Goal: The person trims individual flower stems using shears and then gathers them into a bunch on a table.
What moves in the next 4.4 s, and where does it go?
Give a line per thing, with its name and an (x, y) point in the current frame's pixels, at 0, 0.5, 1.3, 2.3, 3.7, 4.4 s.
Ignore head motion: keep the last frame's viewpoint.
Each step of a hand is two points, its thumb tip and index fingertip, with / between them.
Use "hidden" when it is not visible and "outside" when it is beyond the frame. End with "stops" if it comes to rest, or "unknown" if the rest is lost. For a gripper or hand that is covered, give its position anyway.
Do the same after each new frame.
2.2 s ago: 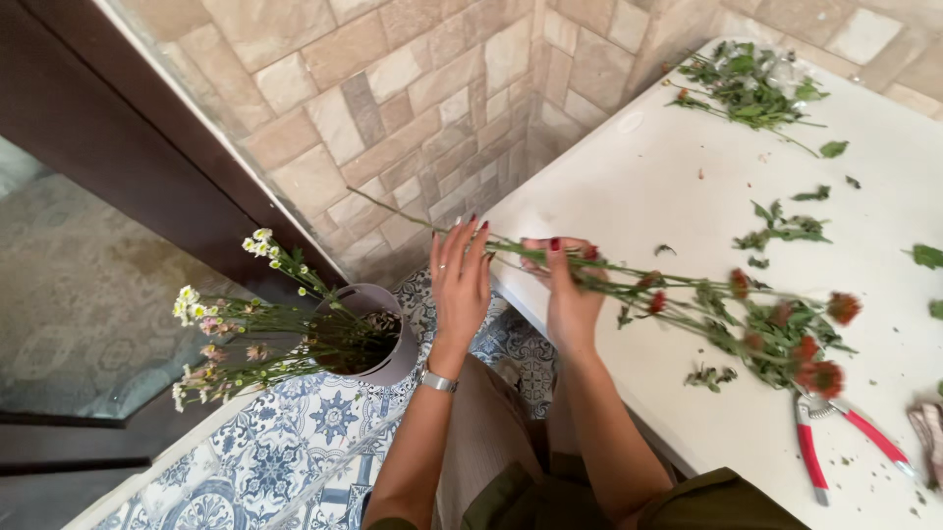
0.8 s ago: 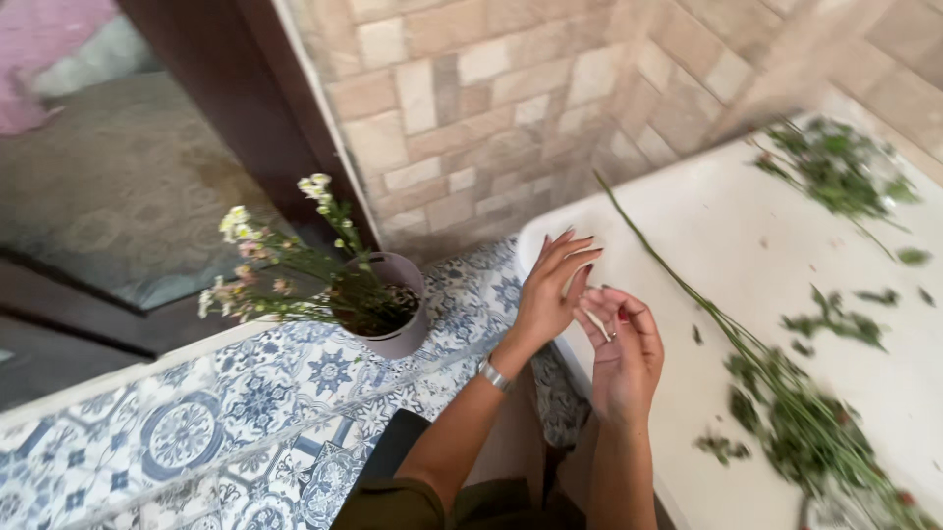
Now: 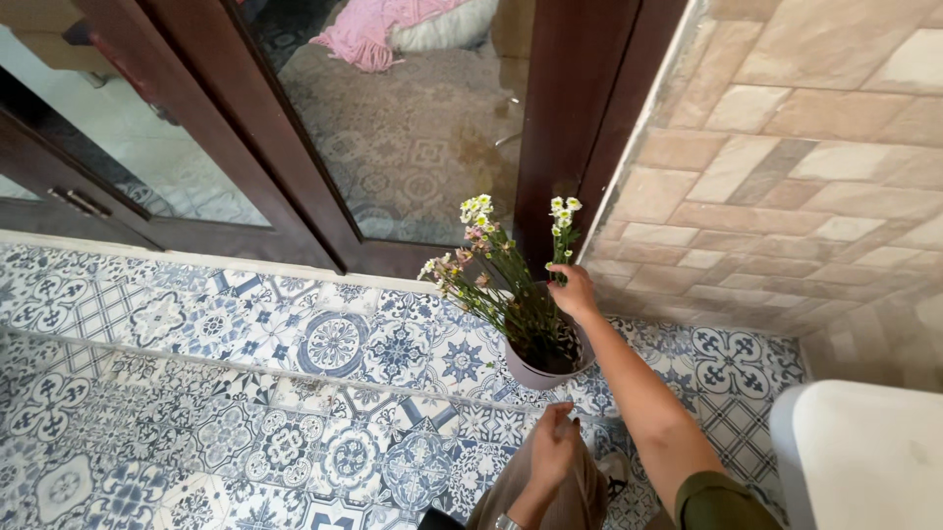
white flower stem: (563, 277) (558, 268) (580, 282) (646, 312) outside outside
left hand: (572, 422)/(572, 407) (553, 418)/(551, 406) (535, 377)/(530, 362) (594, 377)/(590, 363) outside outside
right hand: (550, 279)/(548, 268) (549, 268)/(553, 246) (571, 269)/(652, 242) (617, 315)/(641, 278) outside outside

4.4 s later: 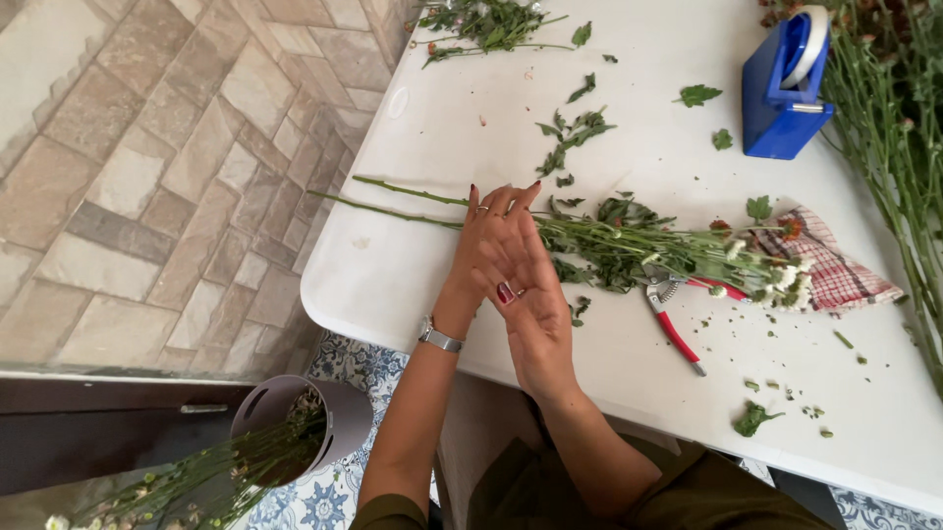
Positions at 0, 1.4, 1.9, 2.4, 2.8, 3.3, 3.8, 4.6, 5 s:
white flower stem: hidden (230, 394) (226, 391) (218, 423) (239, 399) (254, 375) (275, 351) (282, 349) (270, 355)
pink flower stem: hidden (217, 400) (203, 399) (176, 458) (176, 462) (190, 444) (220, 457) (224, 456) (243, 459)
left hand: (524, 233)/(540, 186) (277, 440)/(268, 440) (272, 463)/(261, 463) (214, 428)/(183, 452) (205, 455)/(175, 457) (226, 436)/(199, 424) (240, 437)/(235, 431) (237, 445)/(227, 439) (256, 453)/(252, 447)
right hand: (503, 288)/(530, 216) (243, 395)/(232, 369) (237, 393)/(233, 374) (232, 406)/(226, 391) (250, 397)/(235, 381) (250, 380)/(248, 352) (260, 353)/(260, 334) (259, 358)/(294, 374) (252, 357)/(250, 360)

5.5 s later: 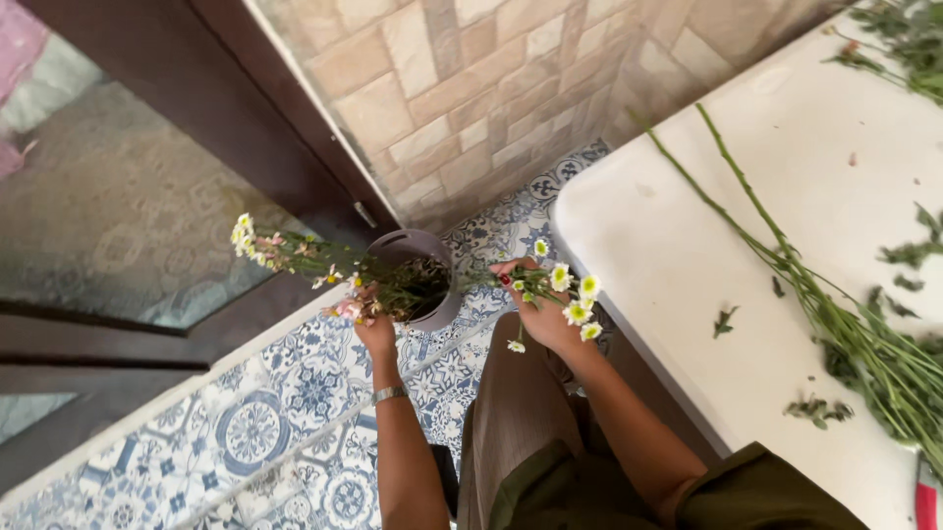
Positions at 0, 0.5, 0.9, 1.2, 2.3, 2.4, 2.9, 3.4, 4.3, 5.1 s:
white flower stem: (519, 283) (529, 288) (552, 290) (692, 286) (901, 379) (901, 379) (901, 379) hidden hidden hidden
pink flower stem: (371, 305) (380, 303) (377, 301) (376, 301) (411, 270) (411, 267) (409, 271) (419, 268) (480, 247) (491, 271)
left hand: (380, 310)/(374, 298) (390, 305)/(379, 293) (395, 291)/(389, 283) (386, 285)/(385, 279) (422, 271)/(414, 262) (420, 272)/(413, 264) (403, 270)/(405, 256) (415, 272)/(406, 260) (388, 321)/(389, 306) (382, 325)/(384, 312)
right hand: (500, 277)/(499, 276) (523, 285)/(519, 279) (560, 287)/(556, 281) (700, 286)/(705, 275) outside outside (820, 351)/outside (413, 300)/(429, 246) (459, 258)/(467, 249) (477, 281)/(482, 282)

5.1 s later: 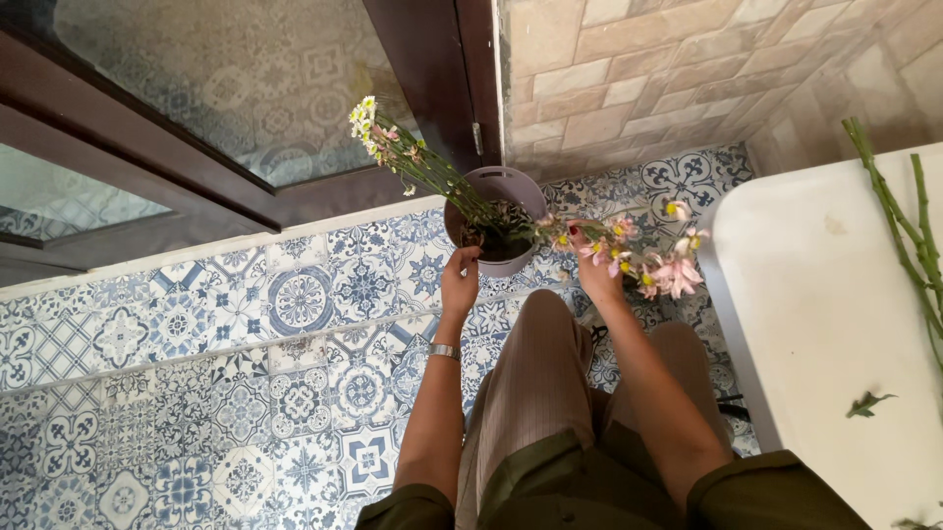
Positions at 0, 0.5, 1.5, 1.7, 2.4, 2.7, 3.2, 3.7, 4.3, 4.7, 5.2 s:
pink flower stem: (592, 244) (579, 247) (639, 259) (755, 297) outside outside stops
white flower stem: (424, 171) (424, 171) (424, 171) (424, 171) (424, 171) (424, 171) (424, 171) (424, 171) (621, 205) (591, 196) (588, 199)
pink flower stem: (433, 180) (433, 180) (433, 180) (433, 180) (433, 180) (433, 180) (433, 180) (433, 180) (621, 210) (595, 197) (585, 199)
white flower stem: (418, 163) (418, 163) (418, 163) (418, 163) (418, 163) (418, 163) (418, 163) (418, 163) (614, 197) (586, 191) (574, 193)
left hand: (472, 260)/(479, 247) (487, 267)/(490, 256) (544, 259)/(535, 212) (643, 234)/(657, 193) outside outside outside (637, 305)/(630, 288) (596, 308)/(585, 295) (587, 307)/(576, 298) (552, 241)/(538, 225)
right hand: (581, 252)/(585, 254) (572, 258)/(582, 264) (615, 248)/(618, 246) (759, 282)/(755, 271) outside outside outside (718, 311)/(728, 297) (589, 209)/(634, 189) (567, 199)/(600, 179) (578, 204)/(594, 193)

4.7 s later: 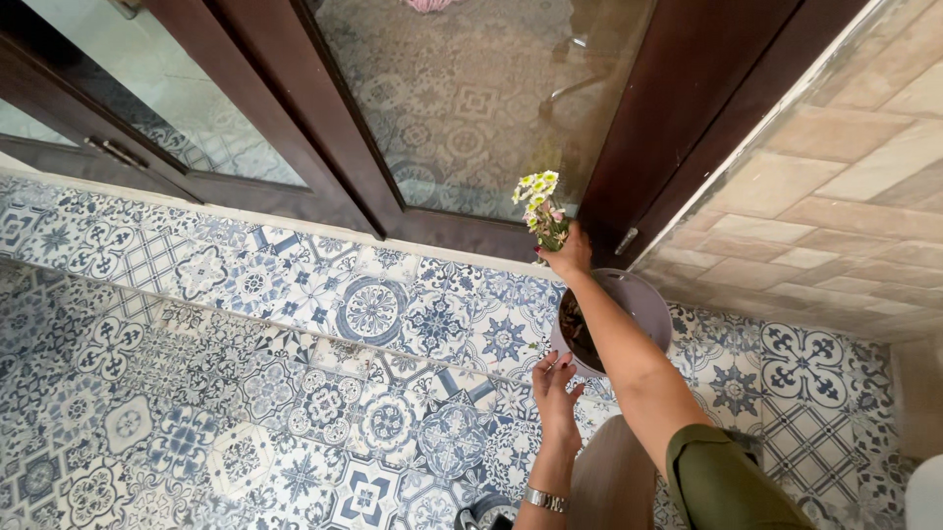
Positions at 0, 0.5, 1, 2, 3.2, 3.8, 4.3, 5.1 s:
white flower stem: (560, 243) (556, 250) (553, 262) (561, 260) (604, 312) (610, 315) (648, 326) outside
pink flower stem: (563, 247) (551, 257) (528, 264) (478, 270) stops
white flower stem: (556, 236) (543, 243) (494, 274) (447, 295) (449, 286) (440, 282) (439, 271) (418, 292)
left hand: (570, 367)/(558, 357) (524, 304)/(509, 288) (507, 271)/(489, 247) (469, 288)/(449, 272) (458, 284)/(445, 275) (452, 284)/(440, 276) (460, 275)/(450, 270) (454, 299)/(439, 300)
right hand: (537, 250)/(566, 225) (546, 259)/(561, 244) (537, 277)/(544, 245) (549, 271)/(548, 261) (594, 311)/(590, 311) (606, 311)/(605, 317) (649, 351)/(643, 346) outside

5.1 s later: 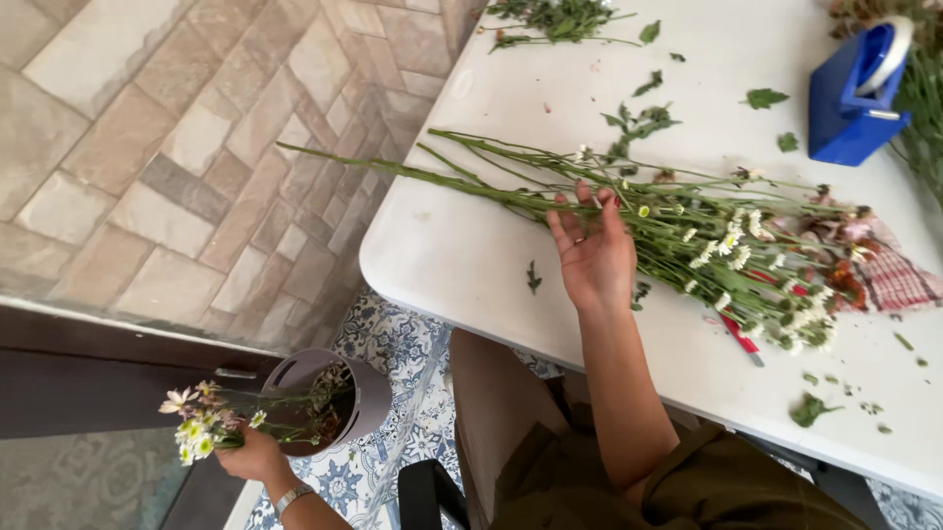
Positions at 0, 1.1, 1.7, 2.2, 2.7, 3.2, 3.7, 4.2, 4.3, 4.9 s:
white flower stem: (567, 206) (613, 263) hidden hidden hidden hidden hidden hidden hidden hidden
pink flower stem: (236, 400) (236, 400) (292, 330) (311, 314) (287, 326) (298, 351) (322, 354) stops
white flower stem: (236, 434) (255, 369) (279, 372) (263, 402) (253, 444) (251, 445) (249, 436) stops
left hand: (238, 417)/(226, 428) (271, 361)/(253, 358) (287, 360)/(273, 355) (272, 383)/(256, 375) (256, 428)/(245, 427) (259, 434)/(250, 435) (257, 425)/(248, 424) stops
right hand: (612, 196)/(603, 203) (370, 295)/(366, 265) (291, 361)/(313, 306) (308, 321)/(322, 324) (276, 340)/(278, 326) (276, 363)/(288, 353) (300, 370)/(306, 364) (302, 368)/(301, 361) (296, 366)/(296, 362) (297, 362)/(294, 361)

